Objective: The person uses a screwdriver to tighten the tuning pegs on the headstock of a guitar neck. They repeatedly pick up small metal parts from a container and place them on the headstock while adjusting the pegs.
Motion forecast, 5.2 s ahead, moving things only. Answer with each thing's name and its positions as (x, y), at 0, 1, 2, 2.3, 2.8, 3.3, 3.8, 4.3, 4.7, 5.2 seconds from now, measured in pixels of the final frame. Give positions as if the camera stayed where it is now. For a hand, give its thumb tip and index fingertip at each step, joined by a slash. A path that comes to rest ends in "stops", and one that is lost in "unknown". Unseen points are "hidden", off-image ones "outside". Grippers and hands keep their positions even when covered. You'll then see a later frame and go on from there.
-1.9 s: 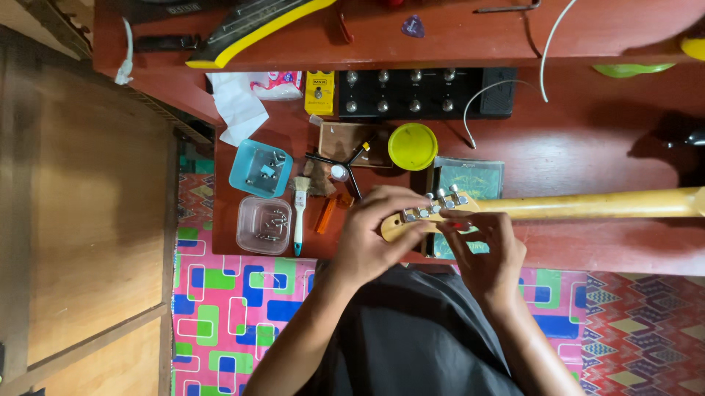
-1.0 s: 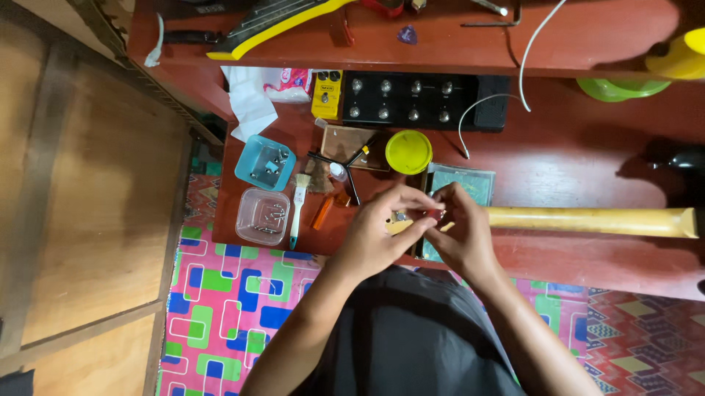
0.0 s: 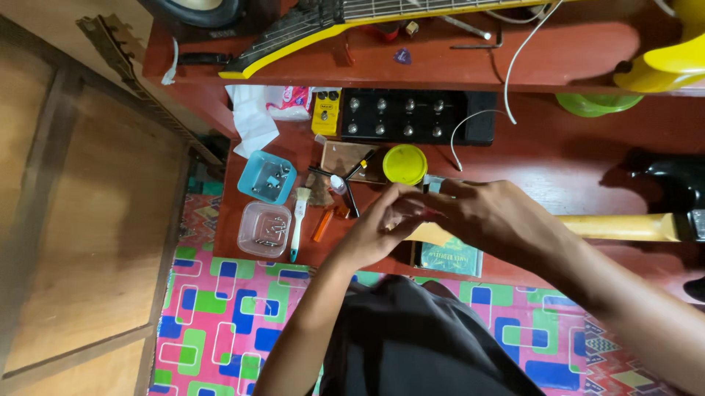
sunburst electric guitar with maple neck: (600, 227) (599, 229) (621, 229) (628, 231) (608, 229) (563, 241) stops
small red-handled screwdriver: (421, 210) hidden (415, 217) (413, 218) (295, 201) (208, 188) (203, 183) (249, 192) (376, 194) (373, 211)
chrome tuning peg: hidden hidden hidden hidden hidden hidden (284, 176) (335, 197) (390, 220) (387, 222)
left hand: (425, 227)/(431, 200) (424, 227)/(419, 202) (417, 226)/(422, 218) (414, 228)/(423, 227) (399, 219)/(413, 226) (209, 192)/(223, 193) (204, 189)/(217, 180) (265, 207)/(272, 203) (386, 211)/(385, 216) (387, 216)/(382, 222)
right hand: (433, 211)/(427, 207) (441, 220)/(439, 216) (426, 220)/(437, 213) (425, 217)/(433, 212) (394, 210)/(412, 211) (279, 182)/(279, 186) (276, 180)/(284, 183) (271, 237)/(267, 221) (388, 232)/(390, 218) (391, 234)/(394, 226)

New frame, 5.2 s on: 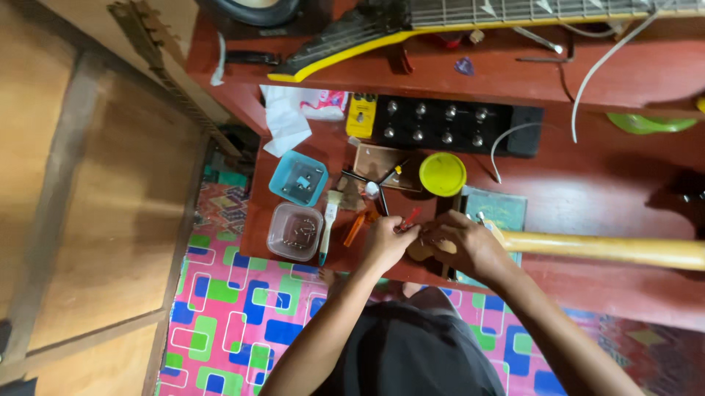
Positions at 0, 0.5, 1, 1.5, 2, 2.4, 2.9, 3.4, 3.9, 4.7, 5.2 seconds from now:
sunburst electric guitar with maple neck: (600, 249) (600, 249) (600, 249) (600, 249) (600, 249) (600, 249) (600, 249) (605, 256) (618, 259) stops
small red-handled screwdriver: (408, 221) (345, 216) (233, 194) (256, 195) (248, 190) (322, 229) (419, 258) (401, 230) stops
left hand: (422, 228)/(416, 234) (355, 217)/(354, 223) (240, 195)/(245, 193) (263, 195)/(268, 200) (251, 195)/(255, 201) (333, 240)/(340, 236) (435, 266)/(437, 266) (413, 239)/(413, 211) (418, 239)/(419, 220) stops
right hand: (429, 249)/(432, 241) (450, 237)/(454, 229) (285, 179)/(290, 181) (283, 189)/(285, 188) (284, 182)/(294, 184) (355, 244)/(351, 249) (447, 274)/(438, 275) (431, 254)/(435, 252) (427, 249)/(434, 249) stops

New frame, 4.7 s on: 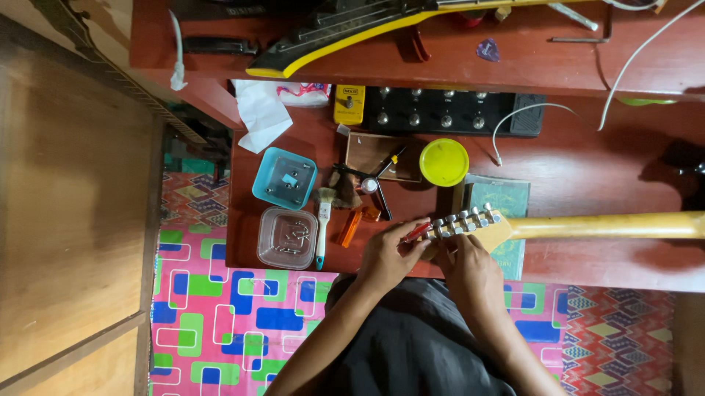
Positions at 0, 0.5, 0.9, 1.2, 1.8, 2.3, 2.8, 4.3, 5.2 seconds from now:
sunburst electric guitar with maple neck: (606, 227) (614, 227) (613, 226) (613, 228) (613, 231) (618, 232) (621, 234) (629, 232) (682, 266)
small red-handled screwdriver: (414, 233) (416, 234) (433, 245) (437, 247) (446, 247) (469, 247) (507, 251) (496, 251) (494, 253)
left hand: (431, 243)/(431, 221) (432, 244)/(433, 223) (431, 250)/(439, 238) (431, 250)/(439, 241) (429, 252)/(437, 243) (434, 249)/(438, 242) (435, 251)/(430, 225) (439, 245)/(436, 220) (506, 267)/(513, 251)
right hand: (439, 251)/(448, 251) (439, 245)/(449, 246) (445, 248)/(449, 244) (444, 247)/(450, 241) (452, 251)/(449, 239) (463, 250)/(466, 242) (520, 251)/(529, 241) (488, 252)/(513, 240) (484, 258)/(483, 248)

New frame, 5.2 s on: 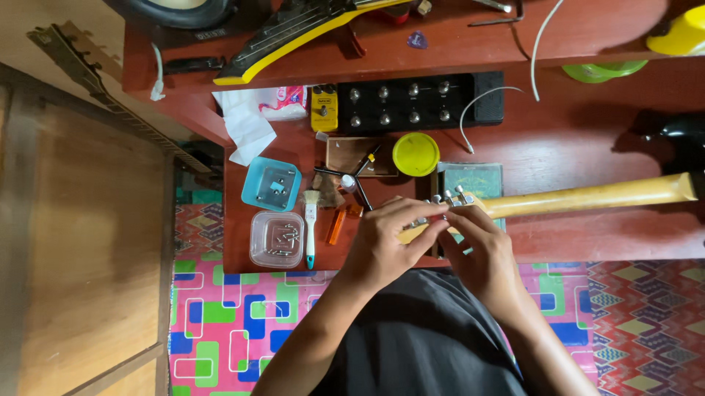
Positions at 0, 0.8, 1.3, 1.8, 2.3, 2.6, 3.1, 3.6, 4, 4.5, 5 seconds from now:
sunburst electric guitar with maple neck: (589, 196) (615, 202) (642, 203) (673, 195) (655, 191) (636, 195) (634, 194) (618, 196) (611, 194) (600, 191) (593, 187)
small red-handled screwdriver: (444, 218) (460, 224) (469, 227) hidden hidden hidden hidden (457, 223) (442, 222) (430, 208) (418, 193)
left hand: (448, 224)/(452, 208) (450, 237)/(452, 221) (456, 223)/(452, 213) (455, 224)/(457, 218) (442, 221)/(440, 213) (440, 226)/(439, 226) (448, 228)/(451, 229) (448, 228)/(458, 225) (440, 225)/(447, 226) (448, 231)/(454, 218) (444, 230)/(449, 221)
right hand: (443, 228)/(440, 218) (430, 227)/(448, 224) (445, 227)/(455, 201) (450, 231)/(454, 213) (438, 230)/(446, 206) (455, 217)/(458, 218) (445, 235)/(451, 224) (457, 227)/(466, 217) (459, 226)/(464, 224) (442, 223)/(458, 221) (435, 222)/(453, 213)

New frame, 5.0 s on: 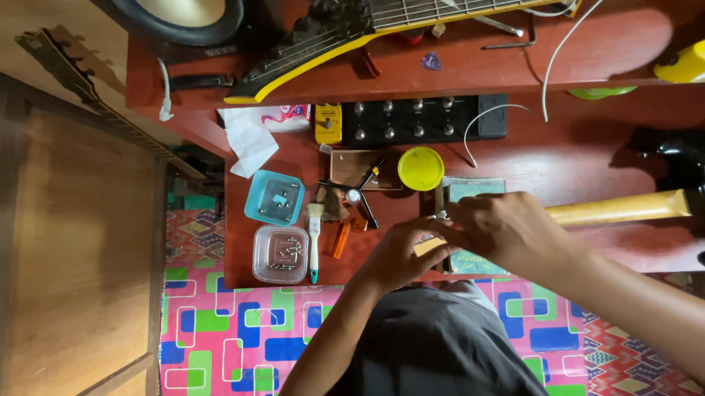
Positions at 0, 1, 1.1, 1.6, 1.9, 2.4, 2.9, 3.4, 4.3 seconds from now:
sunburst electric guitar with maple neck: (606, 209) (593, 214) (593, 214) (593, 214) (593, 214) (593, 214) (573, 202) (645, 222) (651, 218)
small red-handled screwdriver: (445, 222) (377, 220) (385, 229) (395, 223) (402, 219) (397, 222) (393, 224) stops
left hand: (455, 247)/(459, 238) (372, 230)/(376, 222) (381, 240)/(381, 230) (400, 230)/(400, 221) (399, 238)/(400, 221) (516, 267)/(522, 247) (584, 227)/(609, 197) (692, 262)/(681, 234) (647, 263)/(607, 256)
right hand: (446, 239)/(464, 230) (451, 270)/(449, 260) (440, 263)/(435, 255) (433, 282)/(421, 250) (482, 291)/(474, 279) (697, 294)/outside outside outside outside

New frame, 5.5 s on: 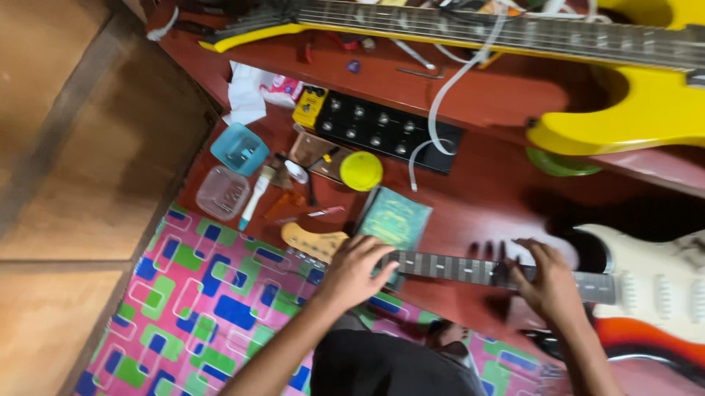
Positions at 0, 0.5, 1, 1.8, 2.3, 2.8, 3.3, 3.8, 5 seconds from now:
sunburst electric guitar with maple neck: (556, 283) (482, 285) stops
blue plastic container: (239, 148) (239, 148) (236, 147) (228, 193) stops
clear plastic container of screws: (222, 192) (222, 192) (221, 195) (206, 136) (240, 138) stops
left hand: (394, 264)/(395, 248) (199, 200)/(197, 187) (204, 200)/(208, 188) (185, 142)/(190, 136) (221, 137)/(225, 137) (180, 153)/(188, 152) (163, 157)/(171, 154) (185, 188)/(193, 180) (337, 259)/(340, 251)
right hand: (512, 267)/(516, 243) (264, 234)/(266, 227) (235, 178)/(230, 171) (223, 217)/(230, 219) (237, 201)/(239, 203) (248, 204)/(247, 207) (246, 200)/(243, 202) (226, 201)/(235, 191) (343, 258)/(347, 261)

